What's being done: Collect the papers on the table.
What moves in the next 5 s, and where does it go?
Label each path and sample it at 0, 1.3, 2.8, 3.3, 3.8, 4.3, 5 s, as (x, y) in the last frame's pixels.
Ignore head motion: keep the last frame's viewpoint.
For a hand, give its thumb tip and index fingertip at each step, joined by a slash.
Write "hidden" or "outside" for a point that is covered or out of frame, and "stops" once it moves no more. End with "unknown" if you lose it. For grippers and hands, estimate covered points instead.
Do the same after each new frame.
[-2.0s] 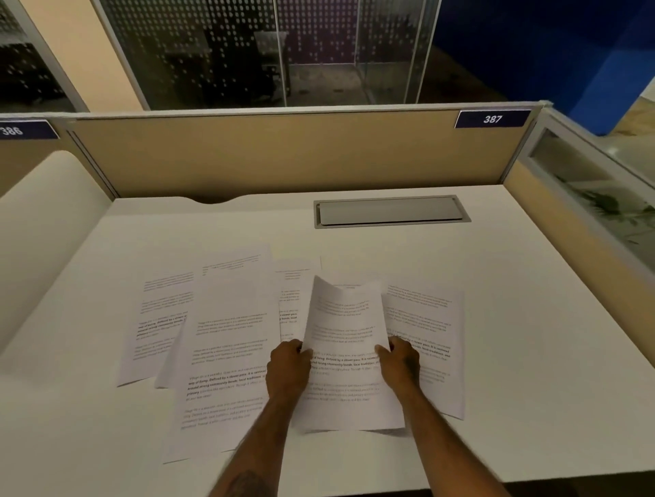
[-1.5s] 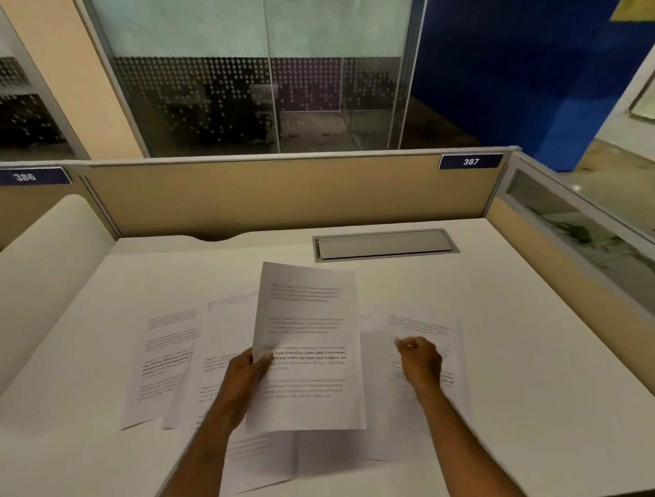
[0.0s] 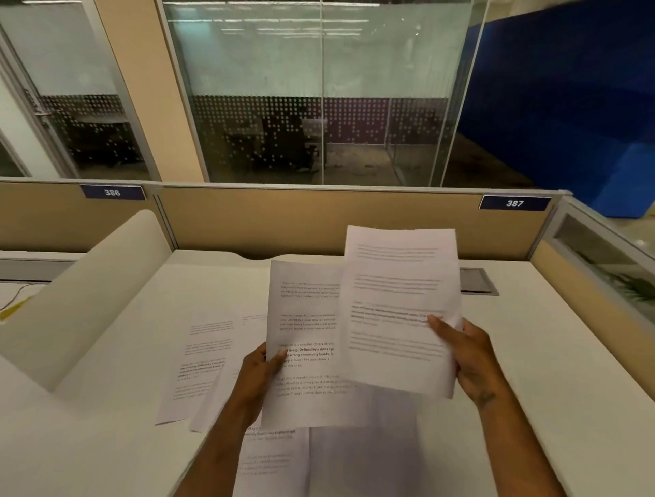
stack of printed papers: (309, 345) (251, 360) (266, 366) (261, 366) (260, 341) (245, 335) (265, 336)
printed paper sheet: (399, 310) (256, 349) (269, 357) (263, 358) (262, 334) hidden hidden
printed paper sheet: (366, 441) (367, 411) (390, 394) (371, 389) (415, 332) (301, 274) (266, 325)
left hand: (286, 351)/(290, 345) (218, 366)/(224, 354) (232, 375)/(236, 364) (227, 377)/(230, 367) (227, 352)/(231, 340) (245, 342)/(250, 332) (236, 348)/(239, 330)
right hand: (427, 322)/(427, 315) (410, 429)/(425, 431) (417, 395)/(447, 384) (391, 413)/(420, 407) (426, 325)/(428, 321) (343, 281)/(338, 267) (292, 329)/(301, 310)

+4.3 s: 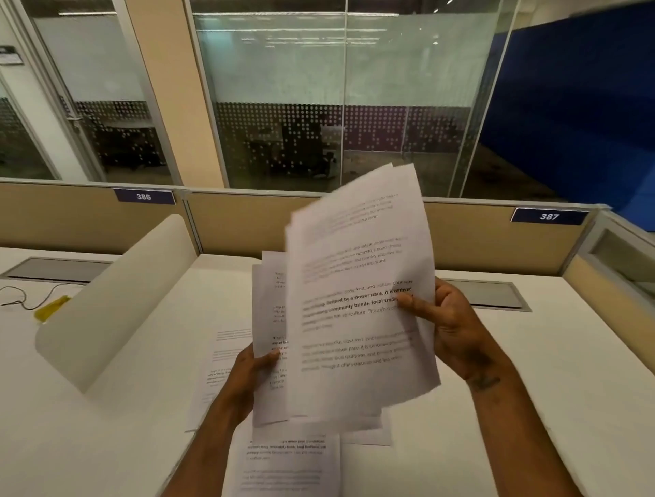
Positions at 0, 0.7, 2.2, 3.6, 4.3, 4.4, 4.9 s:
stack of printed papers: (281, 346) (303, 347) (240, 347) (187, 358) (191, 354) (188, 353) (202, 356)
printed paper sheet: (363, 292) (306, 336) (243, 337) hidden hidden hidden hidden
printed paper sheet: (287, 461) (287, 461) (356, 325) (185, 354) (188, 352) (185, 348) (201, 352)
printed paper sheet: hidden hidden hidden (293, 388) (296, 380) (329, 349) (359, 367)
left hand: (280, 353)/(284, 342) (273, 359)/(275, 341) (210, 366)/(214, 353) (150, 376)/(154, 361) (152, 372)/(156, 357) (153, 369)/(157, 354) (167, 374)/(172, 359)
right hand: (396, 298)/(387, 283) (330, 343)/(338, 323) (409, 338)/(402, 336) (301, 426)/(332, 415) (328, 383)/(344, 380) (361, 350)/(368, 349) (326, 403)/(330, 392)

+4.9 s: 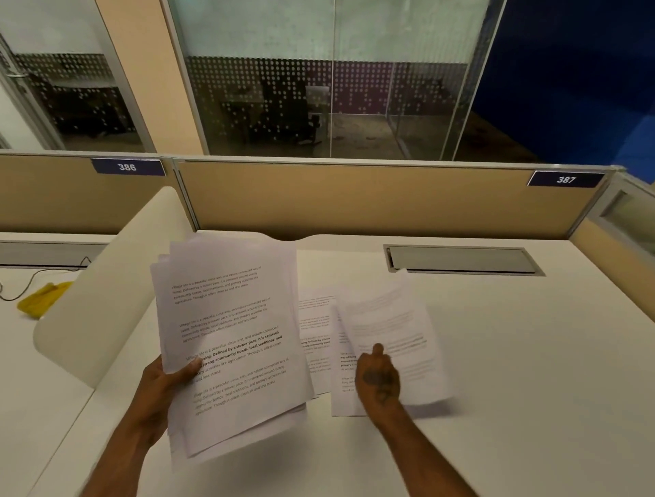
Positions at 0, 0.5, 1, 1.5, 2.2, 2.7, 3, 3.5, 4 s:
stack of printed papers: (233, 343) (232, 345) (238, 347) (236, 333) (212, 352) (167, 362) (153, 358) (140, 369) (199, 328)
printed paper sheet: (397, 343) (377, 359) (375, 353) (304, 297) (215, 343) (170, 353) (156, 349) (143, 360) (201, 319)
printed paper sheet: (315, 343) (315, 343) (315, 343) (315, 343) (315, 343) (327, 334) (299, 318) (276, 350) (312, 267)
printed paper sheet: hidden hidden hidden hidden hidden (253, 351) (253, 351) (241, 352) (217, 271)
left hand: (200, 366)/(200, 349) (202, 367)/(197, 349) (208, 368)/(204, 351) (229, 346)/(228, 331) (174, 374)/(172, 360) (125, 389)/(125, 374) (109, 385)/(112, 370) (94, 396)/(97, 380) (163, 347)/(165, 332)
right hand: (366, 381)/(368, 370) (392, 374)/(428, 368) (397, 366)/(401, 358) (336, 318)/(338, 305) (312, 319)/(323, 319) (343, 347)/(357, 341) (317, 328)/(322, 323) (289, 365)/(309, 353) (334, 285)/(338, 266)

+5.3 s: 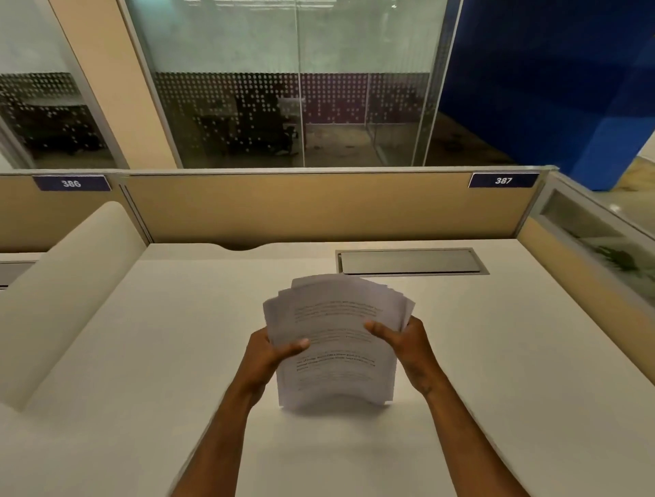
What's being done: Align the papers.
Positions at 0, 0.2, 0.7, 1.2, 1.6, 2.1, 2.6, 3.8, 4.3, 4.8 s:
stack of printed papers: (338, 341) (336, 339) (335, 342) (341, 334) (345, 336) (347, 332) (335, 318) (368, 360) (365, 355) (371, 355)
left hand: (311, 342)/(306, 324) (298, 305)/(299, 301) (290, 281)/(295, 298) (315, 326)/(316, 309) (307, 293)/(316, 300) (328, 312)/(326, 303) (284, 289)/(284, 288) (318, 335)/(320, 330) (311, 326)/(319, 323) (325, 341)/(324, 336)
right hand: (365, 322)/(370, 310) (391, 291)/(379, 306) (383, 283)/(378, 305) (366, 320)/(369, 305) (403, 286)/(385, 295) (379, 290)/(378, 294) (405, 339)/(394, 328) (427, 332)/(420, 327) (416, 334)/(415, 326) (421, 344)/(416, 338)

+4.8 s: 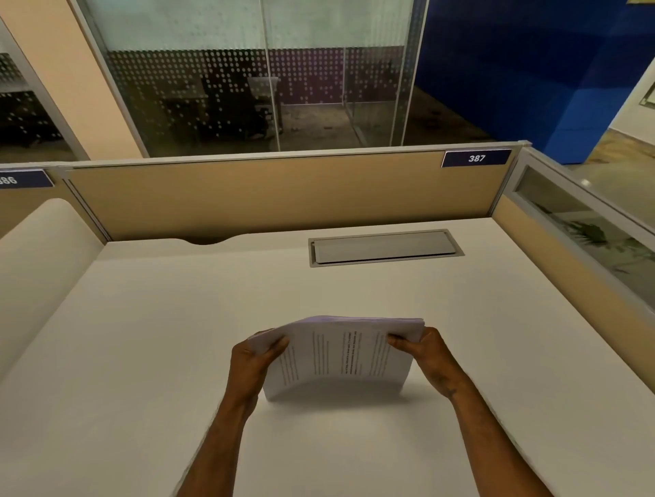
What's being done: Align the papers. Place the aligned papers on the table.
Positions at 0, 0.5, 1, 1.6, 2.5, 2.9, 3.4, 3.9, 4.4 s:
stack of printed papers: (337, 353) (342, 326) (329, 298) (347, 343) (344, 347) (343, 344) (331, 323) (285, 279) (272, 270)
left hand: (287, 341)/(287, 335) (285, 282)/(266, 265) (301, 313)/(291, 305) (319, 340)/(319, 328) (298, 298)/(308, 326) (309, 358)/(310, 345) (295, 370)/(299, 371) (248, 308)/(248, 305) (237, 289)/(238, 289)
right hand: (389, 337)/(384, 330) (399, 315)/(392, 317) (392, 321)/(385, 306) (379, 323)/(375, 315) (392, 288)/(375, 304) (377, 349)/(369, 340) (376, 361)/(371, 364) (331, 301)/(323, 303) (308, 282)/(302, 286)

